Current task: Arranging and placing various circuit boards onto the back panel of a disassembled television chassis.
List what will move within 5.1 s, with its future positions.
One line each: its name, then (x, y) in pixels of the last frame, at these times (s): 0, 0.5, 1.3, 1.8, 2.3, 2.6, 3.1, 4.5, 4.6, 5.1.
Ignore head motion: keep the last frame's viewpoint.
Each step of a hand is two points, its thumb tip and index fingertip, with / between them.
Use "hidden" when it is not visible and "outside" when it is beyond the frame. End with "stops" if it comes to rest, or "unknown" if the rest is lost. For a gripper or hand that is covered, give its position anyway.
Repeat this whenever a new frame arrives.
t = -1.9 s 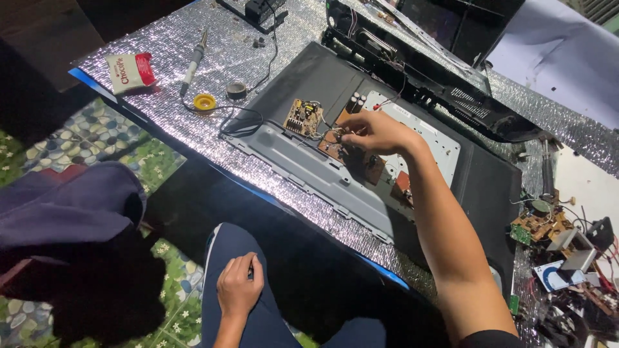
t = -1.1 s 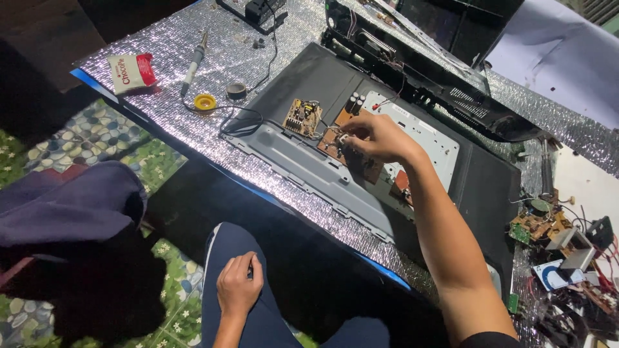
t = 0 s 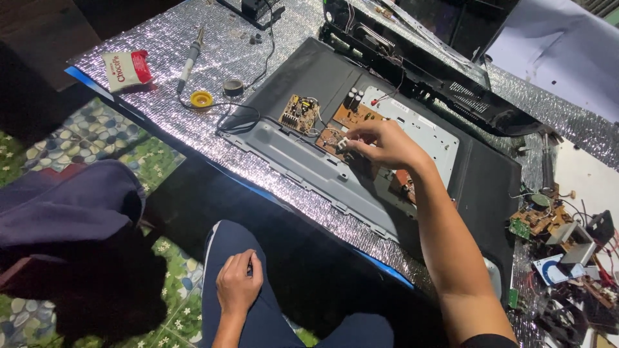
small circuit board with yellow transformer and green underside: (519, 228) (519, 228) (519, 228) (529, 232) (521, 227) (483, 215) (423, 161) (355, 76) (347, 83) (334, 65)
left hand: (252, 256)/(255, 253) (251, 256)/(254, 255) (246, 250)/(246, 250) (239, 248)/(238, 250) (248, 252)/(249, 252) (250, 254)/(251, 254) stops
right hand: (350, 143)/(346, 139) (364, 143)/(359, 134) (526, 252)/(539, 227) (546, 241)/(546, 237) (543, 240)/(537, 237) (503, 223)/(495, 215) (447, 159)/(438, 159) (361, 79)/(368, 73) (351, 81)/(357, 76) (342, 66)/(346, 60)

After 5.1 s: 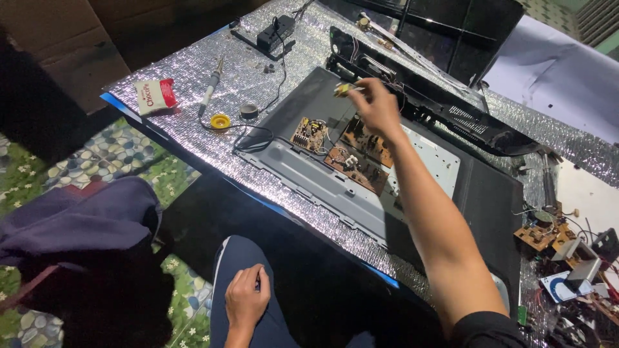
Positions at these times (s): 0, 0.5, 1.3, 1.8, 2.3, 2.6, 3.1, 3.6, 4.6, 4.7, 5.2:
small circuit board with yellow transformer and green underside: (343, 90) (505, 155) (472, 192) (424, 170) (413, 159) (408, 155) (409, 158) stops
left hand: (261, 271)/(263, 267) (253, 266)/(258, 261) (263, 251)/(249, 236) (265, 257)/(243, 237) (266, 258)/(244, 237) (265, 258)/(243, 237) (264, 258)/(244, 236) (265, 258)/(244, 236) (265, 258)/(243, 237) (265, 257)/(244, 237) (259, 257)/(239, 237)
right hand: (351, 91)/(355, 86) (515, 160)/(514, 157) (483, 200)/(486, 192) (437, 173)/(436, 163) (424, 158)/(415, 144) (417, 157)/(406, 140) (406, 169)/(410, 145) (410, 170)/(415, 143) (468, 171)/(476, 148) (477, 174)/(484, 153) (545, 216)/(557, 203)

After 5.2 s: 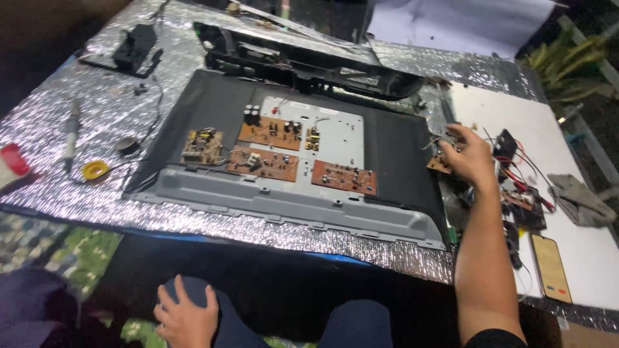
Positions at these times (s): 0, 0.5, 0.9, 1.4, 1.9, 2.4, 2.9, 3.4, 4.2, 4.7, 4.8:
circuit board with large silver heatsink: (479, 168) (479, 168) (491, 171) (494, 154) (412, 112) (363, 113) (342, 119) (344, 118) (338, 113) stops
right hand: (441, 144)/(447, 129) (466, 175)/(479, 170) (485, 181)/(491, 178) (498, 167)/(507, 160) (421, 128)/(426, 118) (365, 123)/(368, 115) (341, 136)/(348, 119) (356, 130)/(357, 120) (351, 125)/(353, 119) (355, 130)/(356, 121) (355, 132)/(356, 125)

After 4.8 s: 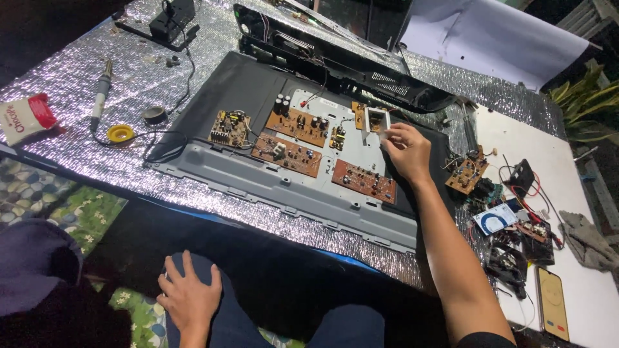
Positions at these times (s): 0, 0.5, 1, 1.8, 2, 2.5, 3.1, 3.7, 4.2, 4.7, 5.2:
circuit board with large silver heatsink: (371, 119) (370, 118) (373, 119) (371, 140) (369, 139) (388, 125) (386, 126) (391, 125) (384, 125) (382, 122) (375, 118)
right hand: (382, 139)/(384, 131) (381, 143)/(383, 102) (379, 142)/(382, 108) (383, 166)/(385, 126) (380, 165)/(380, 130) (381, 137)/(398, 118) (382, 147)/(391, 111) (393, 142)/(400, 109) (405, 139)/(384, 105) (394, 128)/(396, 109) (390, 126)/(389, 106)

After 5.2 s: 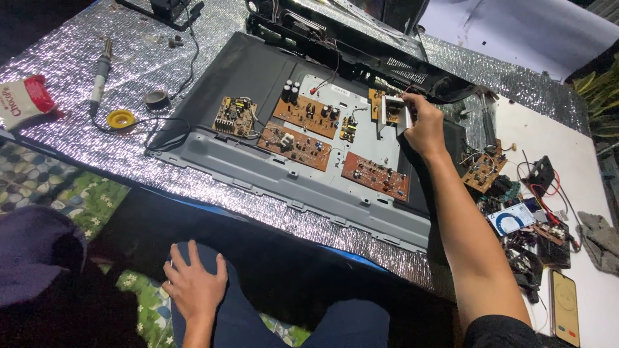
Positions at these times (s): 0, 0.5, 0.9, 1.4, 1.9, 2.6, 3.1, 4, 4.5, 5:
right hand: (405, 117)/(405, 95) (400, 114)/(400, 93) (403, 124)/(404, 100) (401, 127)/(402, 99) (401, 97)/(398, 80) (364, 106)/(363, 86) (361, 105)/(360, 89) (366, 106)/(357, 98) stops

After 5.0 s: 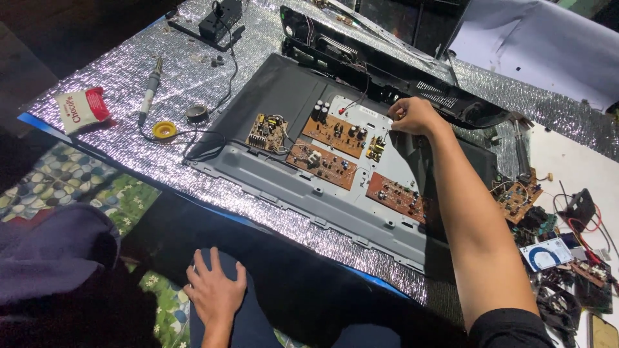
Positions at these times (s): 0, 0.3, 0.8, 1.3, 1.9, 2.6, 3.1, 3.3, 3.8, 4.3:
right hand: (393, 126)/(388, 117) (385, 124)/(389, 117) (390, 128)/(389, 119) (399, 121)/(391, 118) (404, 119)/(401, 116) (430, 160)/(430, 121) (433, 159)/(434, 125) (426, 160)/(433, 125) stops

